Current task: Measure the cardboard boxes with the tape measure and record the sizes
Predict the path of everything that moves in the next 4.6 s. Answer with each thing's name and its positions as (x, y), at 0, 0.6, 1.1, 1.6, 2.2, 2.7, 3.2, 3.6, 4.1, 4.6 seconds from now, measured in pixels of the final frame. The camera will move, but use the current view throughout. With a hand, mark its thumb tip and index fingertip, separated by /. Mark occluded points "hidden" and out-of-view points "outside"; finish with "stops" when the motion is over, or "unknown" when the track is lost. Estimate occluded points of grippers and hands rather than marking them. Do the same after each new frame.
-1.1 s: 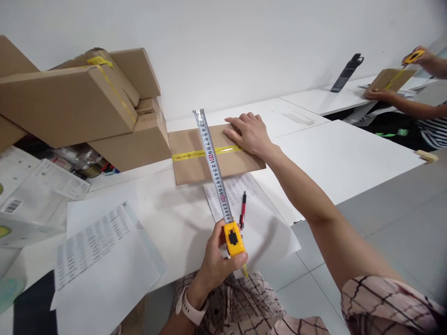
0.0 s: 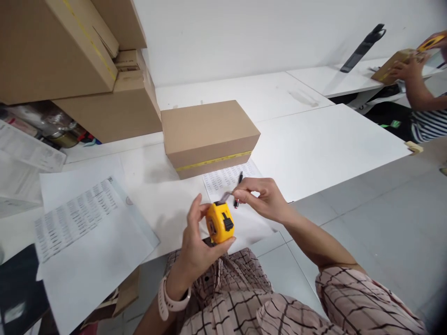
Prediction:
yellow tape measure: (220, 222) (190, 124) (186, 127) stops
red and black pen: (239, 186) (246, 196) (257, 187) (237, 180) (238, 184) stops
left hand: (229, 235)/(197, 194) (200, 129)/(188, 107) (214, 192)/(217, 191) (216, 210)/(219, 205) (216, 207)/(219, 203) stops
right hand: (237, 186)/(244, 198) (245, 185)/(240, 185) (238, 184)/(244, 187) (216, 183)/(223, 184) (219, 186)/(228, 190) (220, 186)/(228, 190) stops

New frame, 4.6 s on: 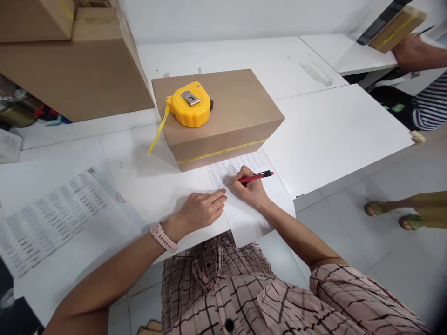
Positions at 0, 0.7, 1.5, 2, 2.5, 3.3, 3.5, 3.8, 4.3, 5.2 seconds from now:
yellow tape measure: (190, 105) (190, 105) (190, 104) (237, 149) (115, 103) (118, 116) (118, 117) (222, 217) (249, 185) (160, 171)
red and black pen: (253, 178) (259, 177) (259, 187) (282, 199) stops
left hand: (223, 203)/(227, 199) (223, 202)/(227, 199) (204, 128)/(184, 81) (255, 165)/(228, 104) (111, 91)/(105, 74) (112, 100)/(119, 104) (112, 109)/(118, 105) (239, 230)/(231, 193) (282, 182)/(265, 172) (170, 169)/(155, 150)
right hand: (231, 179)/(241, 183) (236, 175)/(244, 181) (266, 176)/(255, 171) (295, 128)/(256, 136) (314, 49)/(305, 82) (250, 82)/(259, 100) (253, 75)/(267, 92) (232, 46)/(241, 67) (197, 69)/(218, 77) (279, 82)/(266, 77)

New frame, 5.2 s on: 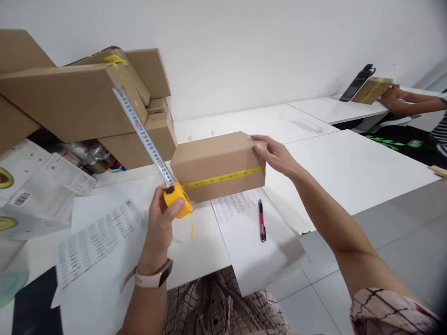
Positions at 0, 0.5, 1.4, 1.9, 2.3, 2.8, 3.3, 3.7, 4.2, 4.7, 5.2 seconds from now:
yellow tape measure: (178, 199) (222, 225) (247, 245) (240, 252) (240, 252) (235, 253) (175, 171) (192, 161) stops
cardboard box with yellow tape stripe: (219, 167) (220, 157) (218, 160) (213, 171) (207, 171) stops
red and black pen: (262, 221) (262, 221) (262, 221) (262, 221) (262, 221) (262, 221) (263, 223) (270, 219) (252, 214) stops
left hand: (184, 196)/(177, 185) (231, 228)/(224, 206) (259, 257)/(249, 230) (250, 270)/(240, 239) (250, 270)/(239, 239) (248, 269)/(218, 220) (197, 189)/(159, 150) (199, 175)/(190, 158) (225, 227)/(225, 212) stops
right hand: (254, 144)/(250, 140) (243, 126)/(240, 133) (235, 134)/(221, 128) (231, 148)/(232, 136) (251, 152)/(237, 155) (237, 196)/(241, 204) (254, 210)/(259, 208) (262, 212)/(254, 205) (233, 210)/(238, 211) (232, 211)/(242, 217) (232, 211)/(242, 217)

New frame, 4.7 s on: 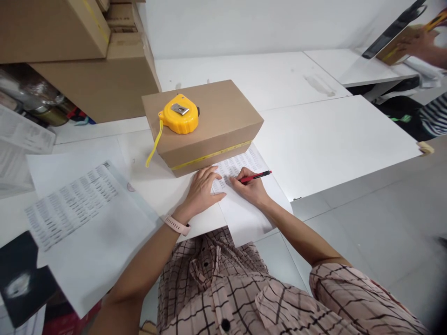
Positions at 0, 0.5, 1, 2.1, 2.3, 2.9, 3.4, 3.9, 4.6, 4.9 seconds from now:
red and black pen: (252, 177) (251, 178) (251, 178) (252, 177) (254, 176) (253, 177) (263, 180) (270, 171) stops
left hand: (221, 193)/(221, 181) (222, 193)/(221, 181) (222, 193)/(221, 181) (222, 194)/(222, 181) (222, 194)/(222, 181) (222, 194)/(222, 181) (221, 194)/(221, 182) (221, 193)/(221, 181) (200, 148)/(189, 123) (193, 134)/(166, 92)
right hand: (230, 178)/(240, 184) (229, 178)/(239, 184) (229, 178)/(239, 184) (231, 178)/(240, 184) (232, 177)/(241, 183) (233, 176)/(241, 183) (243, 171)/(247, 174) (280, 167)/(271, 155) (263, 164)/(270, 149) (262, 164)/(268, 149)

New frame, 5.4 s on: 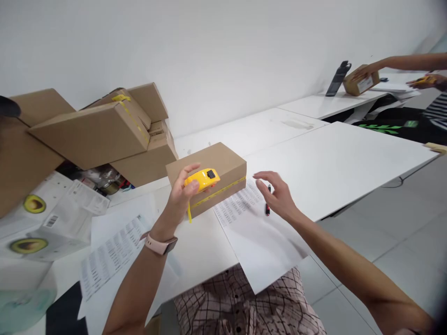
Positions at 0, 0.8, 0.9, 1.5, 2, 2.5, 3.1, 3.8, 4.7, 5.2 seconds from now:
yellow tape measure: (202, 180) (150, 187) (150, 189) (156, 186) (234, 240) (244, 219) (196, 236) (187, 226) (232, 238) (242, 245)
left hand: (201, 178)/(199, 164) (144, 177)/(151, 178) (145, 179)/(153, 180) (150, 175)/(159, 177) (228, 237)/(227, 214) (241, 208)/(238, 202) (204, 238)/(188, 215) (194, 226)/(182, 216) (240, 243)/(232, 219) (250, 253)/(239, 230)
right hand: (256, 179)/(249, 176) (232, 139)/(234, 145) (230, 143)/(233, 149) (227, 150)/(236, 156) (197, 139)/(204, 146) (207, 147)/(203, 156) (233, 137)/(234, 146) (236, 150)/(232, 154) (218, 141)/(209, 135) (215, 145)/(203, 142)

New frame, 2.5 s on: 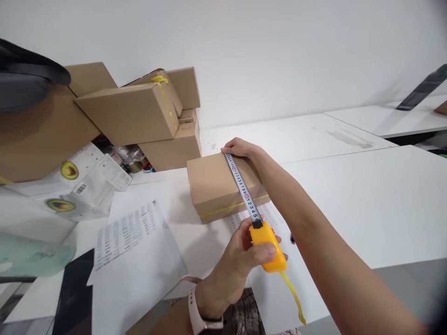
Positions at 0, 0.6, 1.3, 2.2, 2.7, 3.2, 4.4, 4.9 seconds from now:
yellow tape measure: (267, 246) (207, 244) (198, 228) (247, 262) (255, 271) (253, 271) (254, 280) (208, 235)
cardboard box with yellow tape stripe: (225, 185) (225, 185) (231, 185) (229, 175) (229, 174) (228, 176) (233, 188) (233, 188)
red and black pen: (293, 239) (293, 239) (293, 239) (293, 239) (293, 239) (293, 239) (293, 239) (296, 225)
left hand: (280, 248)/(268, 229) (219, 259)/(203, 223) (209, 237)/(197, 219) (263, 285)/(254, 243) (271, 297)/(258, 256) (268, 298)/(254, 252) (263, 305)/(241, 239) (232, 257)/(201, 217)
right hand: (244, 152)/(235, 160) (273, 142)/(269, 153) (273, 160)/(265, 162) (255, 145)/(245, 135) (249, 149)/(235, 142) (248, 149)/(242, 137) (248, 231)/(242, 215) (285, 217)/(293, 215)

